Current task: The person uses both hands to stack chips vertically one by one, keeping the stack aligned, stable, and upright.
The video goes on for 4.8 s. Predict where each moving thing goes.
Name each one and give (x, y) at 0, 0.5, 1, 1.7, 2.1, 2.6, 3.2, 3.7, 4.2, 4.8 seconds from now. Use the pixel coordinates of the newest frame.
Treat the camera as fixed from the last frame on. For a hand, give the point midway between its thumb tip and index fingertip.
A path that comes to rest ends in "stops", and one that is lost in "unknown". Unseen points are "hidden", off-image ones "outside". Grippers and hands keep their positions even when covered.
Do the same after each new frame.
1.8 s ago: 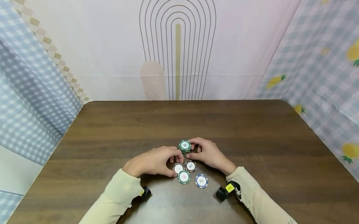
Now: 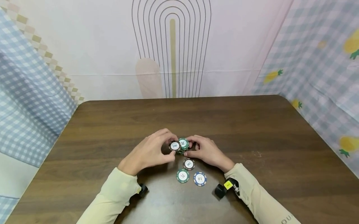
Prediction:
dark brown 100 poker chip: (175, 146) (178, 140) (180, 142) (181, 142) stops
left hand: (176, 148) (179, 141) (182, 142) (183, 143) (185, 143) (182, 142) (183, 169) (182, 176) stops

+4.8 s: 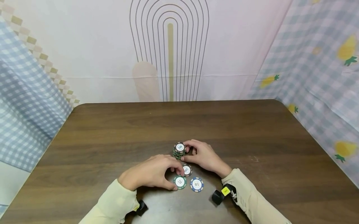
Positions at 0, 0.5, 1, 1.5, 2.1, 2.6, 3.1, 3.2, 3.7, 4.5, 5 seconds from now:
green 20 poker chip: (180, 182) (182, 185) (182, 186) (179, 182) (177, 169) (176, 161) (174, 148) (175, 147) (178, 146) stops
left hand: (182, 183) (184, 185) (184, 187) (180, 183) (178, 170) (177, 163) (176, 150) (176, 148) (179, 147) stops

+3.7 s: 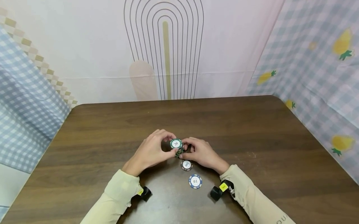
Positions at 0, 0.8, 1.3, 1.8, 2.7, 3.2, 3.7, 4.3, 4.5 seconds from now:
right hand: (180, 151) (180, 151) (181, 151) (181, 152) (181, 151) (182, 151) (184, 153) (187, 166) (187, 167)

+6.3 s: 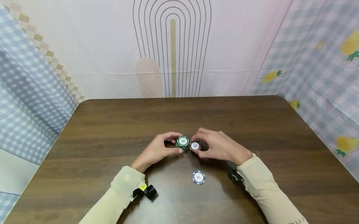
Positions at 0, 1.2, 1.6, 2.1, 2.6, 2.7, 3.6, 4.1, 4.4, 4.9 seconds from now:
dark brown 100 poker chip: (195, 146) (187, 141) (185, 140) stops
right hand: (195, 147) (187, 141) (185, 141) (183, 141) (182, 141) (182, 141) (184, 144) (186, 144) (191, 142) (197, 153)

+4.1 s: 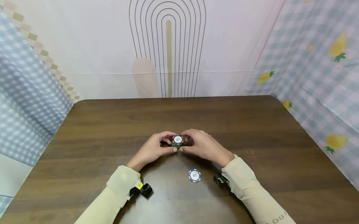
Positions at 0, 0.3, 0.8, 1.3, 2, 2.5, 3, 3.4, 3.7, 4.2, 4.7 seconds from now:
blue 10 poker chip: (194, 175) (194, 175) (194, 175) (194, 175) (195, 177) (196, 173) (196, 162) (193, 158) (193, 151) (189, 144) (185, 140)
right hand: (182, 143) (187, 140) (193, 151) (194, 170) (196, 178) (197, 175) (197, 163) (193, 159) (193, 153) (189, 145) (186, 141)

